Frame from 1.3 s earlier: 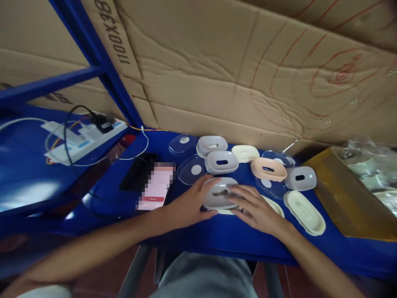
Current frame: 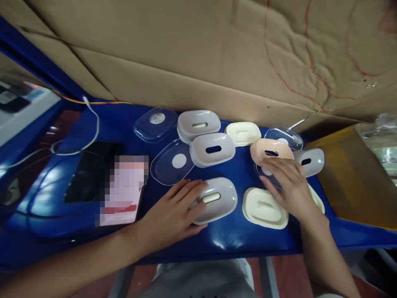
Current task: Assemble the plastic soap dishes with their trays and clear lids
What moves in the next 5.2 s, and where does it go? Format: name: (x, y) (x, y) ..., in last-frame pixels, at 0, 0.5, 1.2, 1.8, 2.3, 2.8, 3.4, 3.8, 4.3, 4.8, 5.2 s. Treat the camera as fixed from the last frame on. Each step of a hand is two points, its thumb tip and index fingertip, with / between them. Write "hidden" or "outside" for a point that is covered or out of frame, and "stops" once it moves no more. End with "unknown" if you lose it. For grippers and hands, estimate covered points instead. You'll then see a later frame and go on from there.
gray slotted soap tray: (212, 199) (216, 207) (215, 201) (215, 198) (217, 197) (226, 173) (230, 169) stops
peach slotted soap tray: (272, 152) (272, 152) (272, 152) (272, 152) (272, 152) (272, 152) (272, 152) (271, 158) (234, 213) (229, 214) (228, 218)
cream soap dish base: (265, 208) (265, 208) (265, 208) (265, 208) (265, 208) (265, 208) (251, 205) (231, 212) hidden hidden hidden
clear lid with sticker: (268, 172) (271, 176) (230, 192) (218, 197) (219, 196) (228, 171) (232, 167) stops
clear lid with sticker: (283, 139) (283, 139) (283, 139) (283, 139) (283, 139) (283, 139) (283, 139) (283, 139) (283, 139) (281, 143) (290, 143)
left hand: (203, 217)/(204, 206) (206, 228)/(208, 214) (209, 219)/(218, 188) (203, 216)/(215, 189) (205, 216)/(217, 187) (191, 186)/(194, 170) (201, 218)/(218, 212) (204, 225)/(214, 228) (205, 217)/(226, 215) (211, 226)/(225, 224) (212, 231)/(225, 230)
right hand: (263, 177)/(259, 162) (265, 180)/(265, 174) (242, 207)/(246, 169) (233, 216)/(223, 198) (234, 218)/(228, 196) (243, 186)/(240, 165) (257, 231)/(250, 210) (277, 173)/(271, 164) (243, 232)/(226, 225) (271, 165)/(272, 151) (306, 159)/(300, 148)

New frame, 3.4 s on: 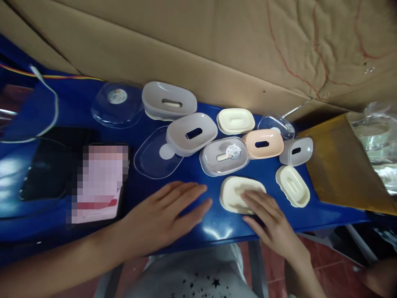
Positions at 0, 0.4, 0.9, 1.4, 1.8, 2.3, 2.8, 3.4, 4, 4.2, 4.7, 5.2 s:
peach slotted soap tray: (263, 143) (264, 148) (224, 208) (219, 210) (218, 212) (218, 205) (215, 204) (216, 207) (238, 199) (255, 175) (261, 160) (261, 160)
cream soap dish base: (243, 195) (222, 206) hidden hidden hidden hidden hidden hidden hidden hidden hidden hidden
cream soap dish base: (293, 185) (293, 185) (293, 185) (293, 185) (293, 185) (293, 185) (293, 185) (293, 185) (293, 185) (293, 185) (286, 199) (218, 198)
clear lid with sticker: (275, 128) (275, 128) (275, 128) (273, 133) (282, 133) (234, 209) (224, 205) (220, 207) (240, 198) (256, 173) (263, 159) (263, 159)
clear lid with sticker: (159, 153) (159, 153) (159, 153) (159, 153) (159, 153) (159, 153) (159, 153) (159, 153) (159, 153) (160, 155) (174, 178) (183, 177)
left hand: (192, 210)/(209, 204) (195, 216)/(205, 218) (196, 209)/(217, 205) (202, 217)/(216, 214) (202, 222)/(216, 220) (206, 225)/(213, 218) (205, 221)/(210, 216) (202, 218)/(215, 190) (194, 197)/(199, 183) (173, 177)/(172, 173) (168, 201)/(167, 200) (162, 170)/(171, 172)
right hand: (248, 218)/(241, 199) (268, 162)/(263, 153) (234, 221)/(217, 215) (263, 155)/(265, 140) (298, 148)/(292, 137) (238, 204)/(229, 177) (231, 209)/(224, 185) (220, 230)/(208, 206) (236, 214)/(240, 197) (251, 186)/(257, 169) (280, 214)/(279, 202) (225, 219)/(215, 207)

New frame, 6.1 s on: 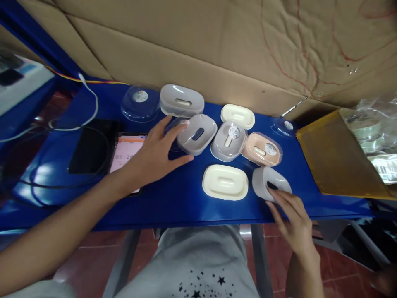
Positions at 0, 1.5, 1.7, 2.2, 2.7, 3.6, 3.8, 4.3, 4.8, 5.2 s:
gray slotted soap tray: (272, 185) (210, 177) (212, 176) (211, 179) (210, 180) (215, 183) (219, 187) (224, 194) (295, 169) (294, 159)
gray slotted soap tray: (197, 134) (197, 134) (197, 134) (197, 134) (197, 134) (197, 134) (197, 134) (197, 134) (193, 141) (189, 137)
clear lid with sticker: (183, 132) (213, 165) (213, 174) (211, 177) (210, 179) (215, 182) (219, 186) (225, 192) (297, 167) (296, 157)
left hand: (192, 156)/(184, 123) (205, 186)/(213, 164) (200, 192)/(216, 178) (197, 194)/(215, 180) (200, 194)/(217, 177) (198, 195)/(222, 180) (202, 203)/(227, 187) (210, 211)/(227, 191) (198, 167)/(194, 153) (189, 154)/(193, 148)
right hand: (270, 204)/(268, 190) (222, 211)/(208, 205) (234, 197)/(237, 185) (225, 198)/(220, 183) (225, 200)/(219, 185) (230, 199)/(222, 189) (235, 204)/(227, 195) (236, 210)/(231, 198) (293, 184)/(303, 169) (259, 123)/(252, 121)

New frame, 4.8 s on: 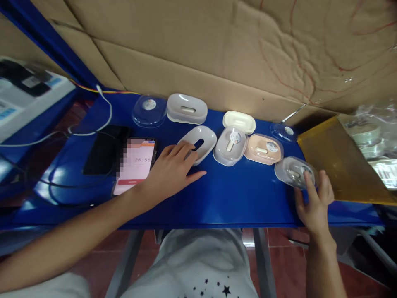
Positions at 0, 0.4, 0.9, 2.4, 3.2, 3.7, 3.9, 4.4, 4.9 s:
gray slotted soap tray: (197, 145) (193, 142) (188, 127) (223, 193) (223, 190) (218, 178) (220, 182) (226, 195) (224, 197)
cream soap dish base: (239, 123) (239, 123) (242, 107) (224, 210) hidden hidden hidden hidden hidden
clear lid with sticker: (284, 132) (284, 132) (284, 132) (284, 132) (284, 132) (280, 134) (279, 131) (230, 194) (226, 195)
left hand: (201, 170)/(197, 157) (192, 158)/(196, 152) (181, 146)/(187, 132) (212, 210)/(217, 205) (209, 207)/(215, 201) (205, 192)/(209, 188) (206, 195)/(211, 192) (212, 213)/(218, 200) (209, 211)/(221, 192)
right hand: (295, 189)/(305, 174) (260, 129)/(253, 127) (245, 124)/(245, 122) (244, 208)/(235, 200) (274, 189)/(268, 177) (278, 138)/(284, 132) (282, 140)/(290, 129) (236, 217)/(238, 194) (232, 216)/(230, 196)

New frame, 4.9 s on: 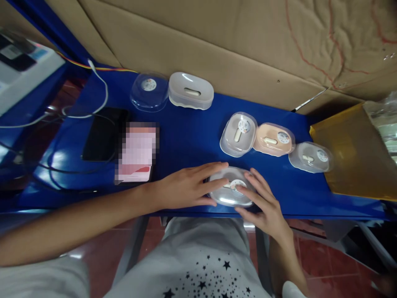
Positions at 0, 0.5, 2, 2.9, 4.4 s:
gray slotted soap tray: (231, 187) (265, 176) (276, 182) stops
gray slotted soap tray: (191, 90) (191, 90) (191, 90) (208, 149) (222, 183)
clear lid with sticker: (233, 185) (266, 174) (286, 166) stops
clear lid with sticker: (150, 92) (150, 92) (153, 90) (187, 121) (224, 167)
left hand: (214, 200)/(227, 182) (200, 139)/(209, 121) (176, 102)/(169, 86) (201, 165)/(201, 157) (213, 182)/(219, 151)
right hand: (237, 206)/(237, 187) (270, 193)/(275, 176) (237, 209)/(230, 200) (243, 199)/(236, 192) (239, 204)/(248, 186)

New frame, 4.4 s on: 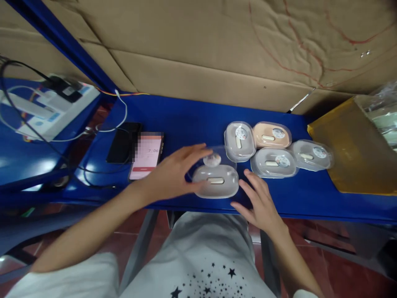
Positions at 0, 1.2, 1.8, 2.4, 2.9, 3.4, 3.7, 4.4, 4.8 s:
peach slotted soap tray: (271, 136) (271, 136) (271, 136) (271, 136) (271, 136) (271, 136) (271, 136) (263, 149) (263, 147)
gray slotted soap tray: (311, 156) (311, 156) (311, 156) (311, 156) (311, 156) (294, 145) (292, 144) (305, 143) (305, 143)
gray slotted soap tray: (215, 180) (194, 140) (202, 140) (202, 140) (202, 140) (203, 137) (206, 136) (197, 104) (216, 113)
clear lid with sticker: (239, 140) (239, 140) (239, 140) (242, 130) (233, 110) (229, 112) (229, 112) (229, 112) hidden
clear lid with sticker: (272, 134) (272, 134) (272, 134) (273, 139) (266, 125) stops
clear lid with sticker: (313, 154) (313, 154) (313, 154) (313, 154) (308, 152) (298, 136) (301, 136) (309, 134) (309, 134)
clear lid with sticker: (275, 162) (264, 175) (276, 124) (282, 118) stops
clear lid with sticker: (208, 161) (195, 137) (201, 125) (191, 112) stops
left hand: (207, 180)/(212, 152) (225, 162)/(232, 136) (209, 134)/(209, 115) (246, 150)/(246, 125) (228, 124)/(233, 117) (202, 145)/(203, 134) (206, 148)/(207, 142) (204, 116)/(203, 115) (223, 131)/(230, 119)
right hand: (234, 202)/(237, 182) (264, 192)/(267, 177) (292, 121)/(286, 118) (271, 140)/(267, 130) (292, 148)/(293, 127) (293, 133)/(288, 129) (302, 123)/(293, 130) (258, 156)/(255, 150) (259, 160)/(252, 151)

